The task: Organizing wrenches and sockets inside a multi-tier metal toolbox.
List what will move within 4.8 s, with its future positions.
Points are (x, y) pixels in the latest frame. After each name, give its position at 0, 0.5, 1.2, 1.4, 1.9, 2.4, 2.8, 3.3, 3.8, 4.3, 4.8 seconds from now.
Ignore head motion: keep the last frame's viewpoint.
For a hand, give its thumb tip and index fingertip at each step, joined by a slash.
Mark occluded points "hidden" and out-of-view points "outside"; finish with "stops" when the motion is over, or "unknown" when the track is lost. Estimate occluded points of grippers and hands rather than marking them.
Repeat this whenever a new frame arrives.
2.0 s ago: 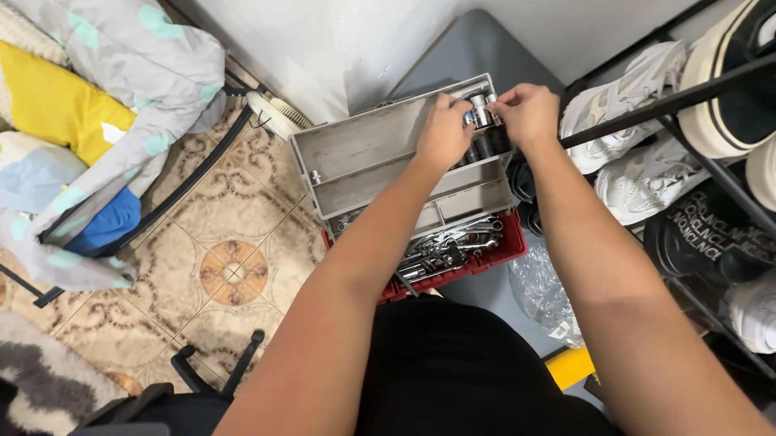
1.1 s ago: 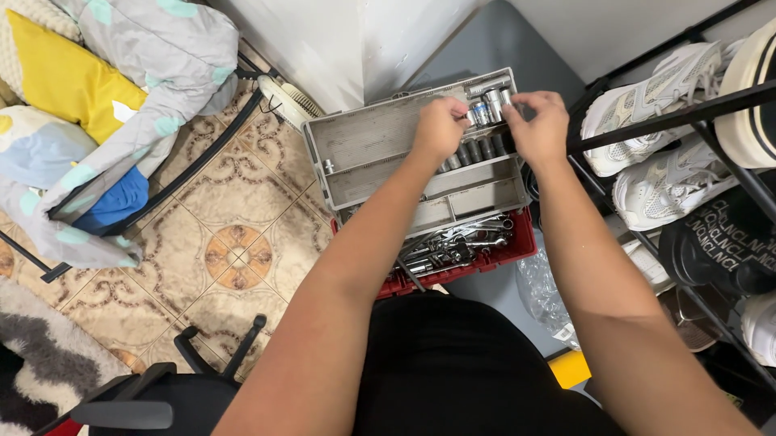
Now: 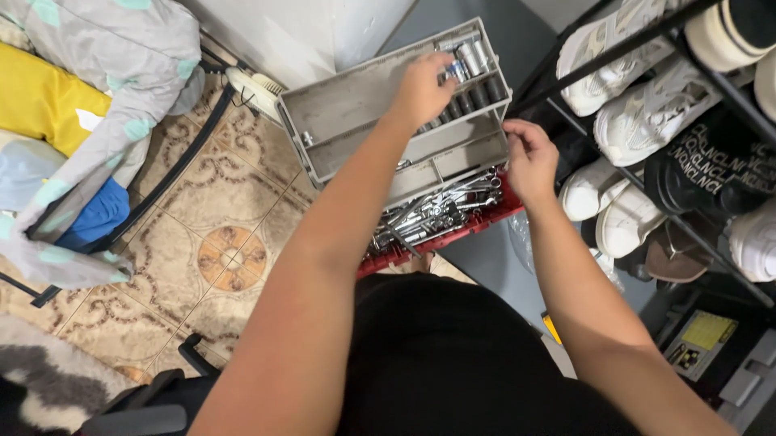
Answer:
large chrome socket: (481, 55) (481, 55) (481, 55) (481, 55) (461, 48) (462, 67) (483, 63) stops
bunch of chrome wrenches: (439, 211) (439, 211) (439, 211) (439, 211) (439, 211) (439, 211) (439, 211) (439, 211) (439, 211) (433, 227) (431, 228)
left hand: (454, 82)/(452, 62) (369, 230)/(371, 224) (381, 220)/(383, 215) (390, 179)/(394, 173) (447, 96)/(445, 74) (449, 93)/(451, 81) (436, 88)/(437, 76) (437, 94)/(435, 84) (377, 229)/(381, 221) (410, 246)/(399, 214) (410, 255)/(400, 229)
right hand: (514, 137)/(506, 128) (502, 193)/(497, 190) (467, 51)/(475, 29) (466, 62)/(464, 43) (465, 36)/(474, 27) (457, 59)/(456, 45) (474, 64)/(480, 54) (460, 79)/(451, 63) (483, 208)/(479, 200) (447, 205)/(445, 189) (453, 211)/(450, 199)

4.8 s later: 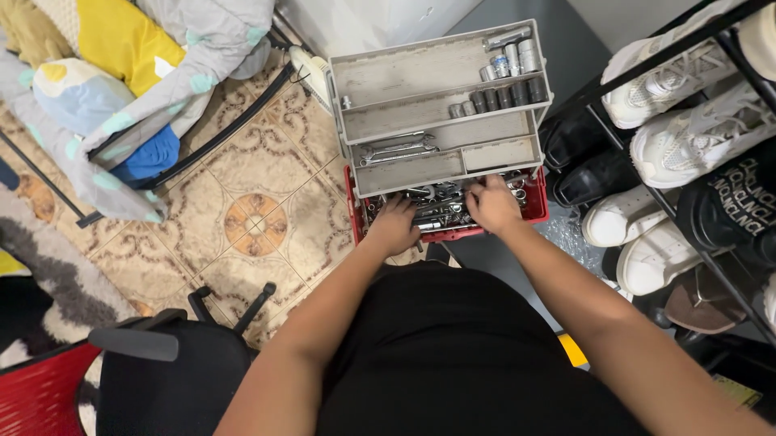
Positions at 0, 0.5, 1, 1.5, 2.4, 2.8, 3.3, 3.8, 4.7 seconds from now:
bunch of chrome wrenches: (441, 206) (439, 207) (448, 204) (453, 208) (453, 202) (457, 203) (455, 206) (454, 207) (440, 194)
left hand: (416, 231)/(412, 206) (422, 252)/(417, 224) (439, 241)/(432, 191) (452, 200)/(434, 173) (436, 212)/(428, 185) (432, 209)/(435, 191) (419, 218)/(417, 191) (421, 253)/(427, 219) (399, 192)/(395, 187)
right hand: (467, 196)/(467, 186) (458, 187)/(470, 176) (478, 202)/(467, 188) (473, 229)/(464, 194) (470, 222)/(470, 193) (486, 209)/(484, 199) (499, 186)/(518, 164) (493, 208)/(485, 193) (407, 223)/(409, 203)

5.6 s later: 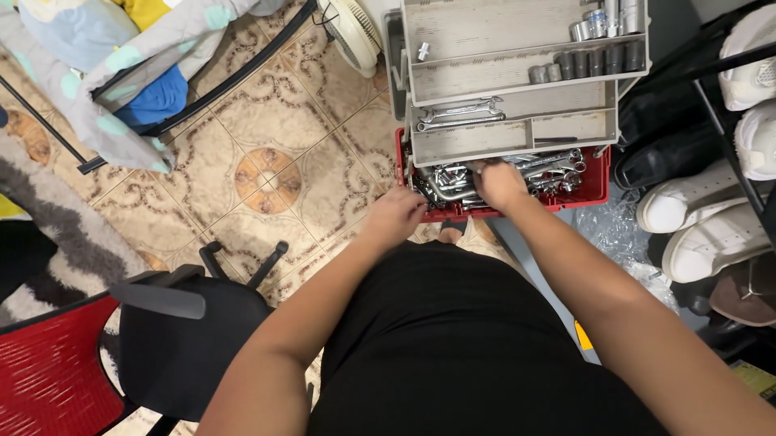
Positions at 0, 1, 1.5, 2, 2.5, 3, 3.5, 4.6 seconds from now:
small chrome socket: (423, 51) (423, 51) (423, 51) (423, 51) (423, 51) hidden hidden (563, 44)
short chrome socket: hidden hidden (513, 136) (553, 35) (545, 46) (564, 35) stops
bunch of chrome wrenches: (521, 177) (503, 184) stops
left hand: (422, 208)/(422, 202) (455, 184)/(457, 172) (502, 137)/(508, 131) (507, 90)/(505, 89) (482, 86)/(480, 83) (429, 62)/(436, 61) (467, 22)/(461, 26) (562, 45)/(560, 42)
right hand: (476, 176)/(469, 164) (529, 180)/(526, 167) (521, 155)/(525, 117) (555, 47)/(559, 16) (567, 57)/(541, 41) (621, 85)/(627, 47) (621, 145)/(619, 120) (624, 120)/(614, 101)

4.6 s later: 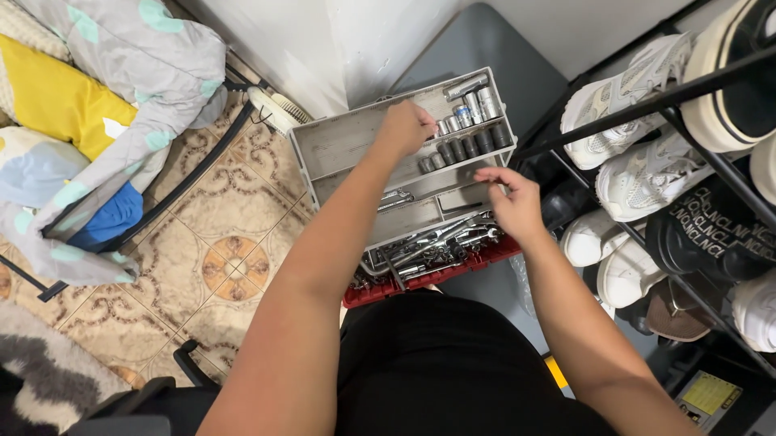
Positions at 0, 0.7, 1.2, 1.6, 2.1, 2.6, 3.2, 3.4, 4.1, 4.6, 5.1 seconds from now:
small chrome socket: hidden hidden hidden (373, 235) (408, 124) (409, 130) (411, 136) (405, 139) (405, 134) (410, 127) (415, 136)
medium chrome socket: hidden hidden hidden hidden (436, 227) (461, 99) (427, 126) (421, 129) (443, 125) stops
bunch of chrome wrenches: (439, 246) (439, 246) (409, 247) (418, 243) (417, 252) stops
left hand: (434, 129)/(432, 126) (361, 266)/(360, 260) (363, 284)/(364, 278) (388, 233)/(389, 229) (417, 125)/(418, 117) (427, 130)/(422, 125) (413, 136)/(404, 135) (409, 132)/(407, 132) (406, 136)/(414, 124) (410, 127)/(414, 122) (381, 248)/(382, 244)
right hand: (494, 186)/(481, 172) (447, 245)/(436, 240) (404, 242)/(432, 235) (407, 239)/(424, 230) (442, 230)/(433, 228) (462, 116)/(458, 105) (430, 137)/(418, 114) (429, 133)/(414, 121) (470, 115)/(458, 103) (481, 188)/(472, 177) (486, 245)/(479, 237)

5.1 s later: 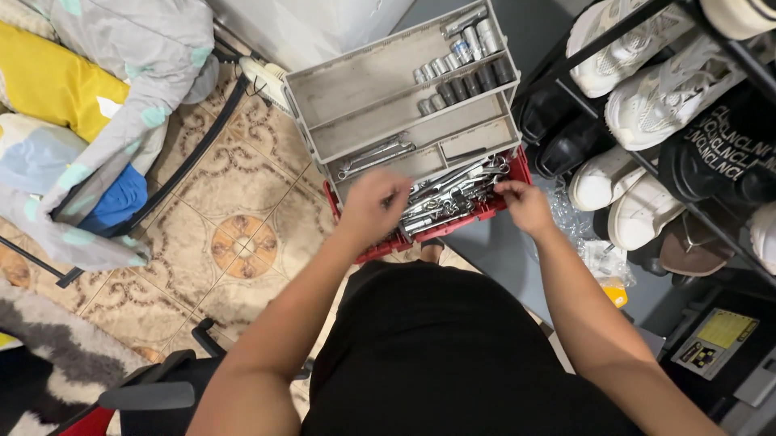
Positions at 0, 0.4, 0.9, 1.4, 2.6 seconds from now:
bunch of chrome wrenches: (449, 197) (449, 197) (434, 219) (428, 218) (436, 203)
left hand: (406, 189)/(408, 185) (397, 248)/(396, 228) (414, 254)/(396, 230) (420, 259)/(392, 234) (382, 231)/(382, 214)
right hand: (507, 194)/(499, 187) (463, 205)/(453, 187) (441, 215)/(445, 198) (431, 199)/(441, 188) (421, 235)/(432, 222)

